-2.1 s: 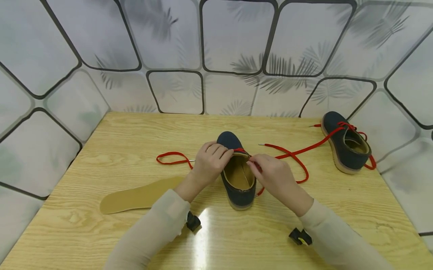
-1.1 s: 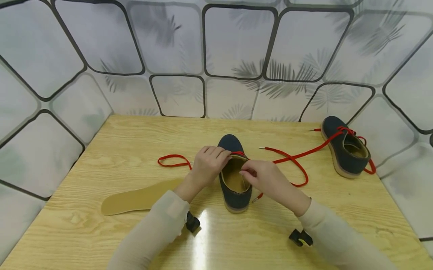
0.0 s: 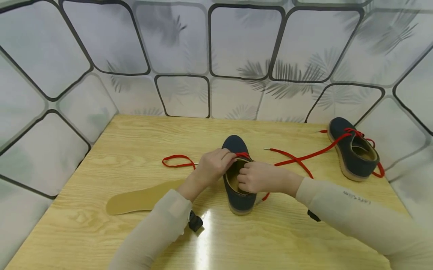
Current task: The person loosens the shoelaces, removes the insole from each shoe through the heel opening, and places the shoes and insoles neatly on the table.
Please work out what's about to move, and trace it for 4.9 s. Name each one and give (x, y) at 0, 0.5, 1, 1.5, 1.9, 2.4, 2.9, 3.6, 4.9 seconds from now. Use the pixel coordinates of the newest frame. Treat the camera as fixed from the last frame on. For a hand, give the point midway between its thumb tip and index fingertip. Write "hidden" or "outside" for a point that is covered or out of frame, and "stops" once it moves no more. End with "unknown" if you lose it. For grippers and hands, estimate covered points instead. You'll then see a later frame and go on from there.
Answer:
tan insole with white underside: (234, 180) (234, 180) (234, 180) (234, 180) (234, 180) hidden hidden hidden (244, 168)

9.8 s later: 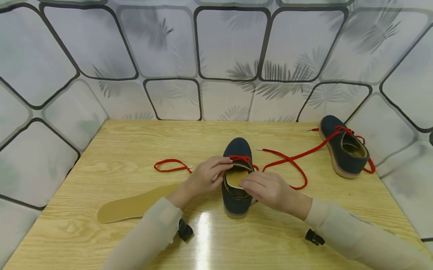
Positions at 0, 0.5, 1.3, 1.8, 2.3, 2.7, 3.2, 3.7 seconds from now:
tan insole with white underside: (236, 177) (237, 177) (238, 178) (240, 180) (238, 182) (238, 185) (239, 189) (239, 192)
left hand: (229, 169) (232, 179) (232, 180) (234, 184) (231, 190) (231, 196) (236, 206) (234, 212)
right hand: (240, 187) (240, 187) (252, 172) (250, 168) stops

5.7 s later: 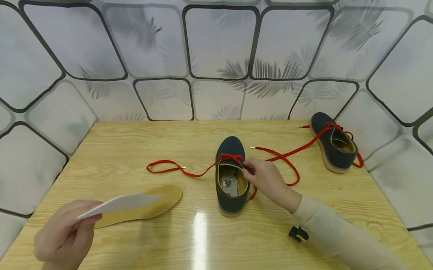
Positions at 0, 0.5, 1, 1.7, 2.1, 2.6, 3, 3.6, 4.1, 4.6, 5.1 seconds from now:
navy shoe with red laces: (232, 175) (232, 176) (232, 176) (231, 176) (231, 176) (231, 176) (231, 176) (231, 177) (231, 177) (234, 174) (243, 168)
tan insole with white underside: hidden (128, 226) (123, 238) (117, 230) (114, 220) (113, 211) stops
tan insole: (140, 210) (140, 210) (140, 210) (136, 205) (133, 194) (131, 186) stops
right hand: (242, 169) (242, 169) (242, 169) (241, 169) (242, 169) (241, 169) (241, 170) (243, 174) (244, 176) (247, 173) (257, 165)

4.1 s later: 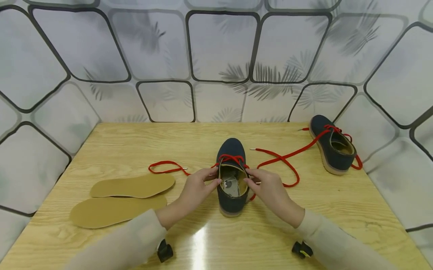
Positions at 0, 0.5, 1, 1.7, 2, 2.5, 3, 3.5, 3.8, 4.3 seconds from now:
navy shoe with red laces: (232, 177) (235, 174) (243, 169) (257, 157) (262, 153) (280, 150) (292, 149) (300, 145) stops
left hand: (221, 175) (225, 172) (236, 165) (249, 152) (255, 147) (274, 144) (284, 144) (292, 147) (288, 149) (278, 153)
right hand: (245, 176) (247, 173) (258, 166) (271, 152) (276, 149) (297, 147) (311, 145) (320, 142) (322, 141) (317, 136)

